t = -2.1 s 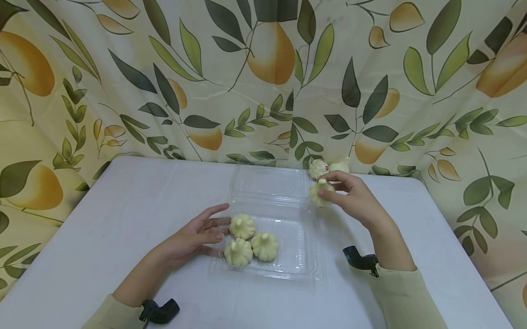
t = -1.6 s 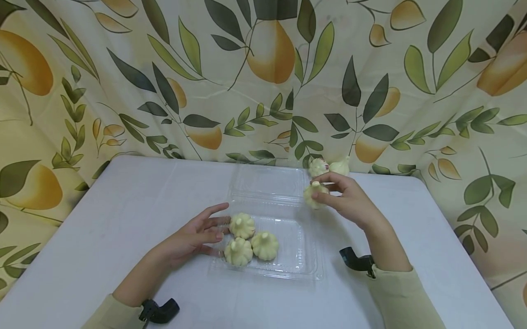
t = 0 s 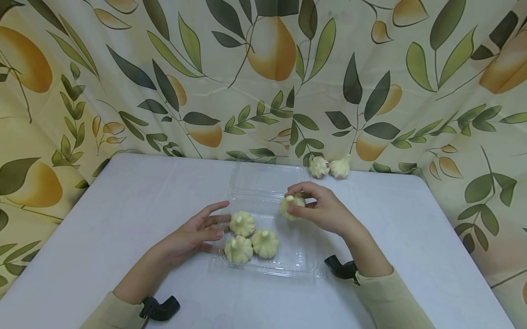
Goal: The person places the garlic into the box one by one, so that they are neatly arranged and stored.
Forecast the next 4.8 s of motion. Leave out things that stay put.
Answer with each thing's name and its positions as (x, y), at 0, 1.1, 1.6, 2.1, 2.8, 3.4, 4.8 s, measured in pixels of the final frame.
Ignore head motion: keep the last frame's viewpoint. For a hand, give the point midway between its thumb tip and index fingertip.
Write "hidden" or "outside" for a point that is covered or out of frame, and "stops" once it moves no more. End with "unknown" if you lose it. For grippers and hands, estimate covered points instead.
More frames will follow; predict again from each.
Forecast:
white garlic bulb: (292, 207) (281, 220) (280, 223) (271, 227) stops
right hand: (297, 204) (282, 223) (283, 228) (280, 223) (291, 207) (313, 190) (351, 174)

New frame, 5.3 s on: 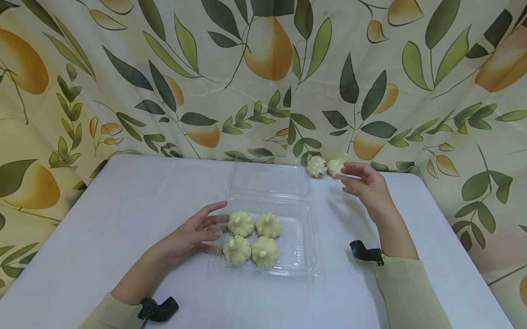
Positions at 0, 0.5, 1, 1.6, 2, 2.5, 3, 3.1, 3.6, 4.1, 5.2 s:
white garlic bulb: (336, 167) (336, 167) (336, 167) (336, 167) (336, 167) (336, 167) (336, 166) (336, 166) (341, 165) (345, 170) (314, 182)
right hand: (350, 172) (353, 171) (357, 170) (357, 170) (359, 169) (357, 161) (348, 156) (346, 157) (355, 157) (360, 163) (328, 178)

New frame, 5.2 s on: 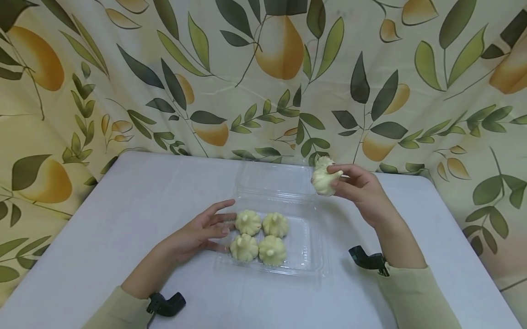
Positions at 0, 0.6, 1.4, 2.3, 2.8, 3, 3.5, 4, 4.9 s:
white garlic bulb: (324, 181) (312, 188) (304, 195) (298, 209) (300, 221) stops
right hand: (338, 178) (326, 186) (318, 193) (309, 206) (305, 219) (304, 222) (305, 222) (307, 212) (328, 184)

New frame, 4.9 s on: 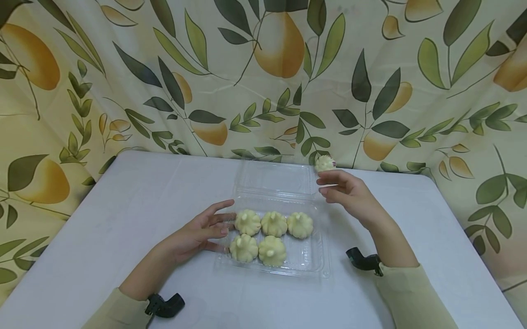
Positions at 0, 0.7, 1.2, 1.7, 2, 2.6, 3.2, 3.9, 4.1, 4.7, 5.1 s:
white garlic bulb: (325, 164) (325, 164) (325, 164) (325, 164) (324, 169) (336, 170) (343, 180) (335, 184) (331, 186) (323, 199) (320, 204)
right hand: (328, 184) (338, 181) (349, 171) (338, 161) (335, 164) (349, 162) (358, 170) (339, 184) (335, 188) (330, 198) (327, 201)

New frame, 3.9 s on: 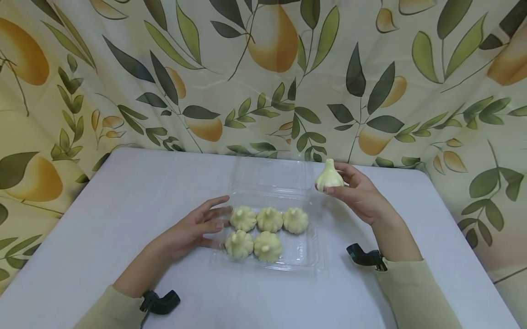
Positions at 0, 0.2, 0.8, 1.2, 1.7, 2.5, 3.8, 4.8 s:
white garlic bulb: (329, 178) (325, 181) (317, 194) (314, 199) (312, 204) (309, 212) (296, 242) (297, 248)
right hand: (334, 179) (330, 183) (325, 193) (322, 196) (318, 200) (313, 207) (306, 233) (312, 215)

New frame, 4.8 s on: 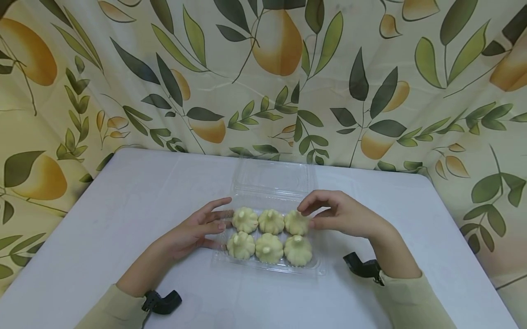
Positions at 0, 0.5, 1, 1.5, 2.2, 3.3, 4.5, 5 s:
clear plastic clamshell box: (271, 224) (271, 224) (271, 224) (271, 224) (271, 224) (273, 219) (275, 212) (276, 213)
right hand: (314, 218) (328, 190) (335, 181) (335, 177) (334, 177) (333, 197) (333, 197) (337, 238)

